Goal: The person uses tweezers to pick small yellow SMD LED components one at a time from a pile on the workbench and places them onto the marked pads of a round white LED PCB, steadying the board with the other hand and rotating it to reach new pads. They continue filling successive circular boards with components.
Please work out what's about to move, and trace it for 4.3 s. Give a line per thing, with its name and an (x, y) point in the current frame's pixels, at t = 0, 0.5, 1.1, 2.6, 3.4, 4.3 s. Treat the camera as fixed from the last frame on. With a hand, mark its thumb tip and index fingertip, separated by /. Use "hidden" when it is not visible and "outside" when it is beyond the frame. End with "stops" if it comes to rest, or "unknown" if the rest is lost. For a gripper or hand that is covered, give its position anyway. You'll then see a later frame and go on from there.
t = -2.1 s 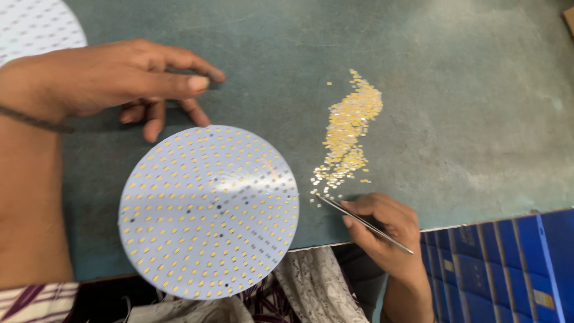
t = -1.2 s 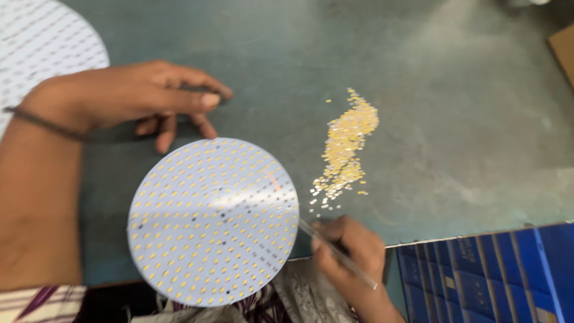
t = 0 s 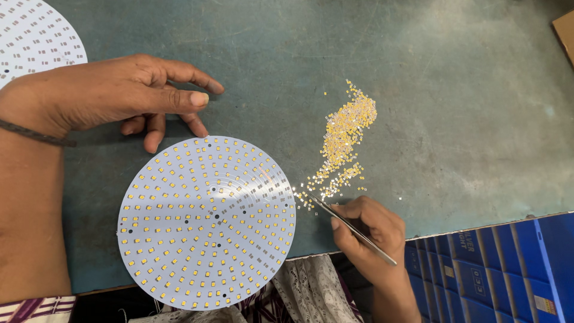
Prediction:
metal tweezers: (352, 230) (354, 229) (315, 274) (302, 292) (314, 275) (347, 231)
left hand: (209, 103)/(217, 90) (205, 103)/(218, 91) (213, 92)/(222, 85) (213, 91)/(222, 85) (213, 93)/(222, 86) (211, 103)/(222, 91)
right hand: (335, 217)/(345, 218) (334, 217)/(344, 216) (292, 260)/(303, 256) (284, 278)/(293, 274) (293, 260)/(303, 256) (329, 217)/(336, 212)

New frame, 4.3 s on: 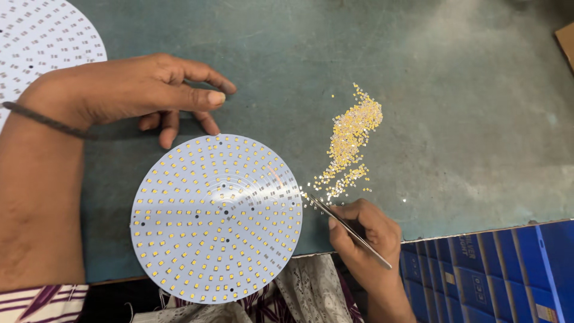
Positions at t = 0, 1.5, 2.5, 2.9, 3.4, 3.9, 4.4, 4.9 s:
metal tweezers: (351, 231) (328, 280) (341, 277) (320, 293) (365, 254) (358, 245) (363, 243) (333, 298)
left hand: (222, 102)/(231, 91) (220, 95)/(231, 88) (221, 94)/(232, 86) (228, 91)/(230, 81) (222, 97)/(231, 89) (216, 105)/(223, 93) (218, 103)/(226, 92) (225, 95)/(229, 82)
right hand: (333, 217)/(340, 213) (306, 261)/(317, 258) (317, 257)/(328, 256) (300, 280)/(310, 275) (346, 239)/(355, 240) (338, 230)/(353, 232) (342, 229)/(356, 232) (311, 281)/(323, 280)

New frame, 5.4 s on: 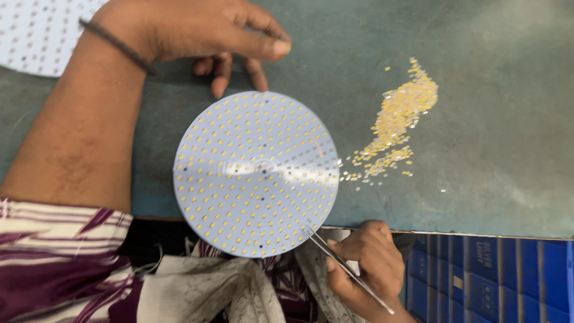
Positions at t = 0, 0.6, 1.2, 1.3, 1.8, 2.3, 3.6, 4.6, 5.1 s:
metal tweezers: (350, 271) (389, 226) (366, 267) (360, 273) (353, 279) (388, 226) (358, 259) (433, 198) (448, 171)
round white PCB with yellow LEDs: (257, 174) (257, 174) (257, 174) (257, 174) (257, 174) (257, 174) (257, 174) (239, 150) (187, 74)
left hand: (278, 53)/(281, 45) (270, 62)/(273, 52) (273, 53)/(276, 44) (275, 51)/(274, 42) (273, 51)/(273, 41) (270, 62)/(273, 54) (277, 58)/(279, 52) (206, 267)/(221, 201) (69, 58)/(133, 83)
right hand: (329, 251)/(340, 246) (372, 209)/(383, 211) (341, 248)/(355, 250) (338, 256)/(351, 256) (331, 261)/(342, 262) (371, 207)/(382, 211) (335, 245)/(349, 243) (418, 187)/(415, 179) (436, 159)/(433, 154)

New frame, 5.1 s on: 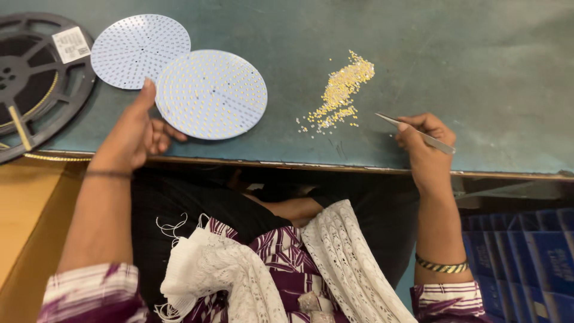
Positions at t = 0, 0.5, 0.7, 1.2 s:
metal tweezers: (416, 134) (403, 139) (403, 147) (458, 149)
round white PCB with yellow LEDs: (212, 94) (220, 78) (220, 82) (236, 98)
left hand: (147, 82)/(180, 101) (160, 49)/(191, 77) (151, 52)/(180, 77) (177, 60)/(195, 99)
right hand: (402, 125)/(399, 122) (387, 134)/(387, 133) (387, 142)/(386, 140) (443, 143)/(445, 136)

